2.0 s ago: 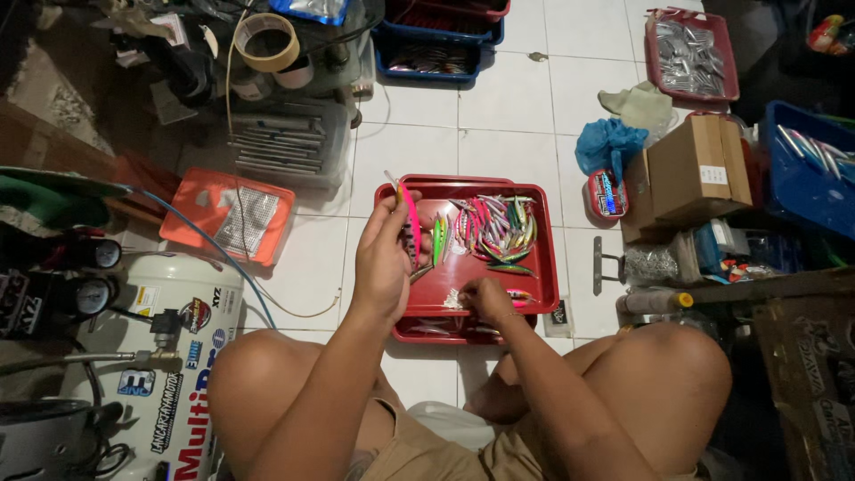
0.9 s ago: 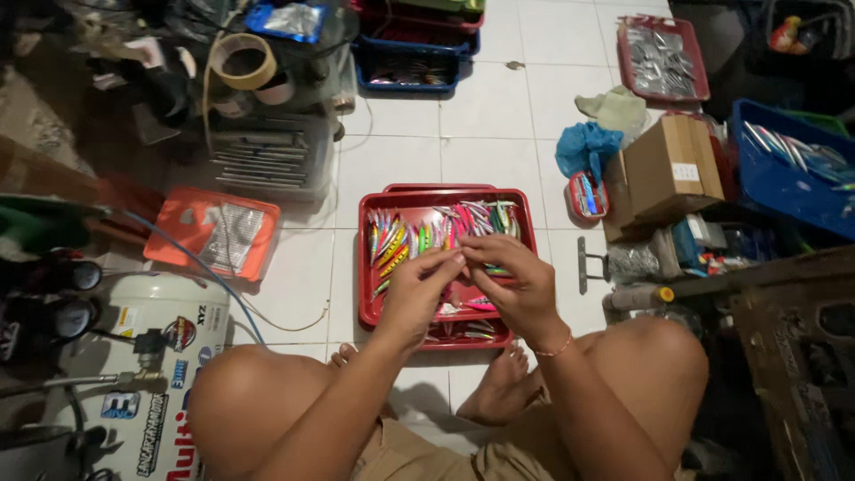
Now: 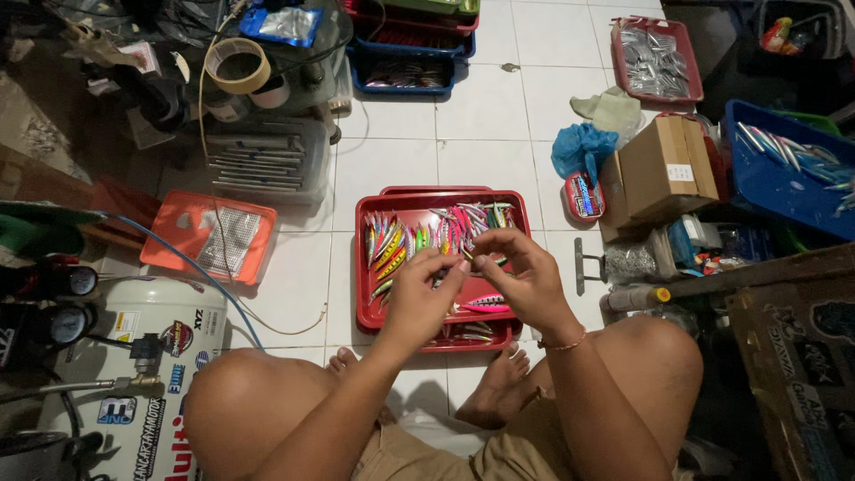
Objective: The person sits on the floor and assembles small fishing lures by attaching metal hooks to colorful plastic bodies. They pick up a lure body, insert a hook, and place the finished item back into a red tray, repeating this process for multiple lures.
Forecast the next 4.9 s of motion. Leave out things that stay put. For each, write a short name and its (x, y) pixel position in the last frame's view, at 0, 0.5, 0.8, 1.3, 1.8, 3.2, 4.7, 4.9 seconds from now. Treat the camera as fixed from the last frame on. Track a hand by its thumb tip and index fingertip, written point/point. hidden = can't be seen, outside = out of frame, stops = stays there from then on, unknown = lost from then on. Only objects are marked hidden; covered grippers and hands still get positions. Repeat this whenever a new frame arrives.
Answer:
pink fishing lure: (441, 274) (443, 291) (438, 292) (442, 294) (440, 292) (431, 282) (450, 261) (450, 265)
left hand: (463, 268)/(464, 262) (458, 257)/(463, 252) (459, 255)/(464, 253) (464, 265)/(467, 264) (458, 254)/(463, 253) (446, 243)/(454, 248) (472, 277)/(470, 269) (445, 257)/(461, 259)
right hand: (477, 261)/(477, 239) (462, 258)/(458, 245) (463, 261)/(462, 250) (470, 253)/(462, 246) (465, 260)/(463, 241) (696, 370)/(689, 369) (486, 274)/(480, 262) (493, 269)/(491, 261)

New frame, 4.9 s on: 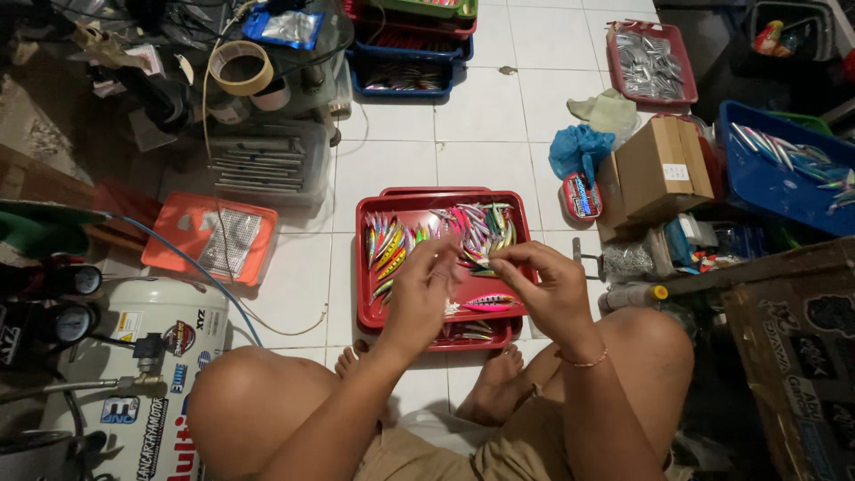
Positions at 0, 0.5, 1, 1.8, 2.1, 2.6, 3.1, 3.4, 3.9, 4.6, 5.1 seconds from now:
pink fishing lure: (452, 261) (449, 252) (454, 254) (462, 264) (465, 268) (462, 243) (388, 266) (387, 278) (390, 279) hidden hidden
pink fishing lure: (489, 301) (489, 301) (489, 301) (489, 301) (489, 301) (489, 301) (489, 301) (489, 301) (488, 277) (494, 260) (464, 242)
left hand: (446, 253)/(462, 254) (448, 255)/(437, 244) (450, 258)/(442, 243) (461, 267)/(443, 251) (467, 269)/(450, 254) (438, 250)/(439, 243) (370, 278)/(363, 285) (366, 293)/(359, 297) (362, 292)/(363, 298) (442, 237)/(454, 261) (458, 264)/(466, 236)
right hand: (493, 264)/(491, 256) (473, 258)/(476, 252) (470, 261)/(473, 253) (476, 267)/(484, 249) (470, 270)/(488, 265) (490, 242)/(479, 243) (503, 280)/(509, 285) (502, 304)/(510, 299) (513, 296)/(509, 288) (509, 268)/(501, 251) (500, 235)/(497, 225)

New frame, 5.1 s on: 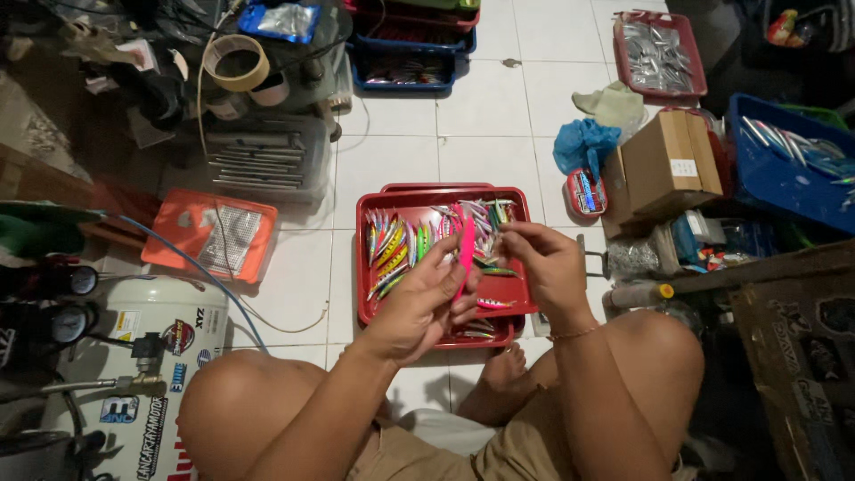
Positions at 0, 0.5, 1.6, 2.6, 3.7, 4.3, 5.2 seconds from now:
pink fishing lure: (466, 251) (417, 240) (415, 257) (439, 304) (428, 305) (474, 304) (415, 285)
left hand: (460, 268)/(469, 239) (422, 239)/(436, 219) (422, 243)/(432, 226) (456, 255)/(461, 255) (450, 250)/(452, 248) (450, 249)/(458, 249) (463, 264)/(460, 258)
right hand: (504, 236)/(501, 226) (457, 314)/(459, 308) (450, 253)/(451, 237) (465, 267)/(465, 248) (565, 279)/(566, 269) (687, 374)/(685, 371) (474, 261)/(472, 247)

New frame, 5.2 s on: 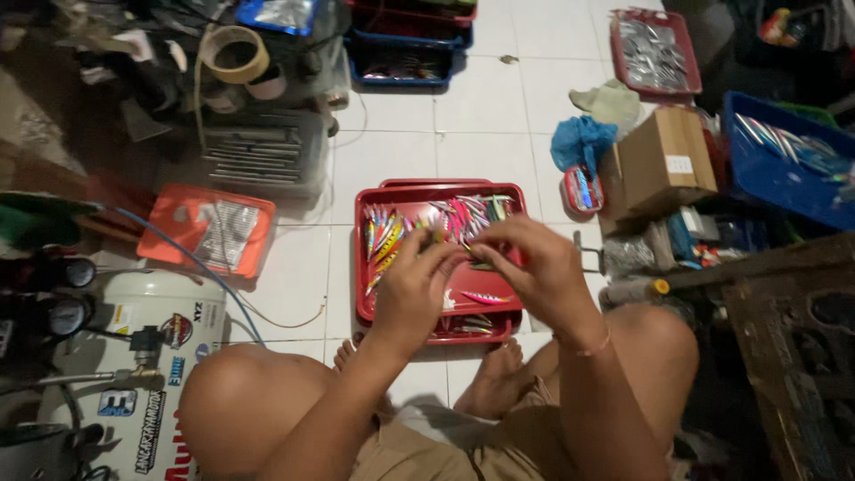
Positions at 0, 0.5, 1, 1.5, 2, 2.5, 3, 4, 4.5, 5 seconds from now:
pink fishing lure: (438, 247) (443, 246) (450, 242) (452, 246) (450, 247) (465, 253) (463, 249) (382, 267) (388, 271) hidden
pink fishing lure with dark stripes: (485, 298) (485, 298) (485, 298) (485, 298) (485, 298) (485, 298) (485, 298) (485, 298) (474, 280) (484, 205)
left hand: (464, 254)/(462, 249) (467, 258)/(466, 254) (448, 243)/(439, 228) (450, 251)/(439, 238) (462, 253)/(446, 237) (465, 256)/(446, 238) (454, 245)/(446, 230) (363, 275)/(365, 280) (363, 283)/(367, 289) (409, 256)/(403, 263)
right hand: (475, 250)/(473, 237) (480, 259)/(479, 250) (482, 250)/(481, 242) (472, 255)/(471, 247) (474, 259)/(473, 251) (476, 258)/(487, 245) (472, 255)/(486, 247) (480, 293)/(488, 288) (485, 290)/(480, 294) (473, 253)/(478, 242)

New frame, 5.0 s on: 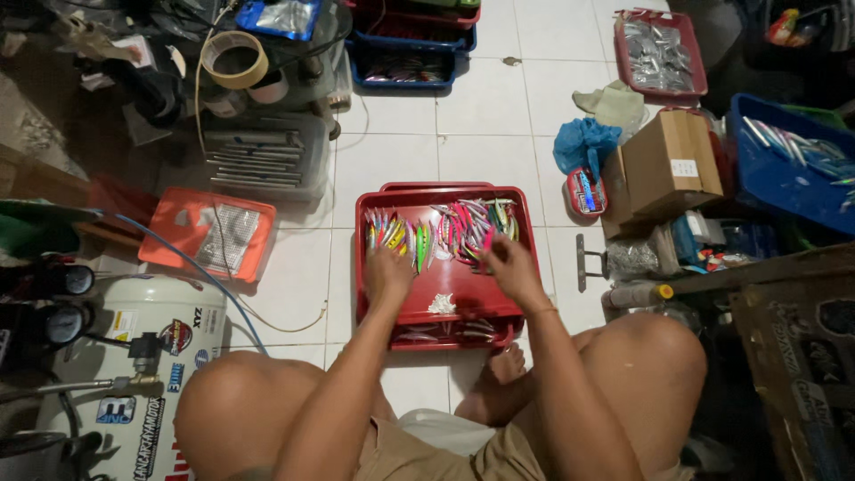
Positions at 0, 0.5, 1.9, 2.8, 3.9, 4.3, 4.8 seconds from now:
pink fishing lure with dark stripes: (488, 243) (494, 279) (412, 231) (413, 242) (464, 319) stops
left hand: (411, 263)/(405, 269) (469, 246)/(473, 245) (394, 225)/(398, 208) (395, 227)/(387, 215) (467, 260)/(463, 255) (484, 262)/(481, 257) (462, 252)/(465, 250)
right hand: (476, 261)/(480, 249) (486, 257)/(482, 238) (445, 311)/(450, 317) (453, 309)/(450, 302) (477, 263)/(473, 255) (480, 262)/(481, 245) (468, 262)/(463, 251)

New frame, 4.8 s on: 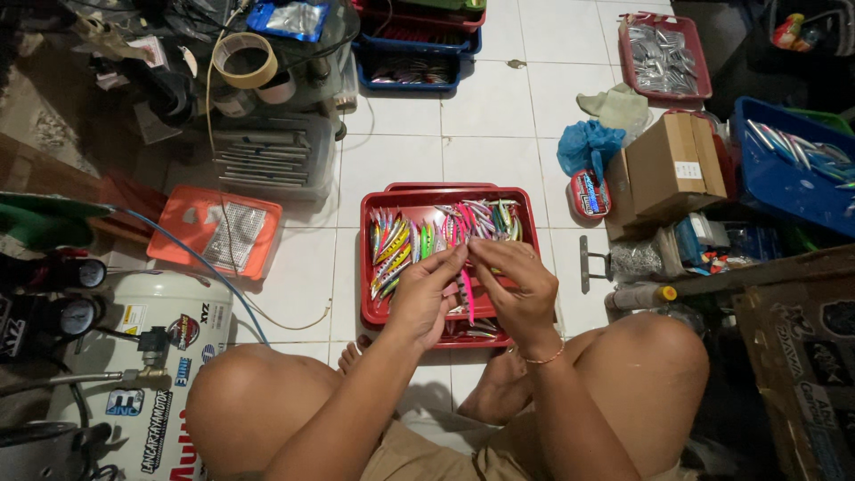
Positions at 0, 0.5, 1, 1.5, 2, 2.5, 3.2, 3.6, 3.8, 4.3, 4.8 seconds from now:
pink fishing lure with dark stripes: (466, 287) (452, 274) (459, 277) (439, 269) (442, 270) (450, 254) (458, 255) (468, 268) (459, 275) (457, 274) (462, 259)
left hand: (465, 250)/(468, 248) (476, 256)/(476, 248) (463, 246)/(466, 242) (436, 234)/(439, 228) (441, 235)/(443, 228) (476, 257)/(476, 246) (448, 241)/(429, 206) (464, 249)/(457, 236) (470, 252)/(460, 237) (470, 251)/(460, 239) (449, 247)/(448, 235)
right hand: (471, 259)/(466, 248) (479, 256)/(481, 244) (494, 257)/(497, 248) (696, 371)/(699, 362) (721, 365)/(728, 359) (489, 258)/(480, 246) (491, 257)/(490, 251) (484, 254)/(487, 248) (481, 259)/(481, 256) (482, 256)/(479, 251) (491, 252)/(491, 244)

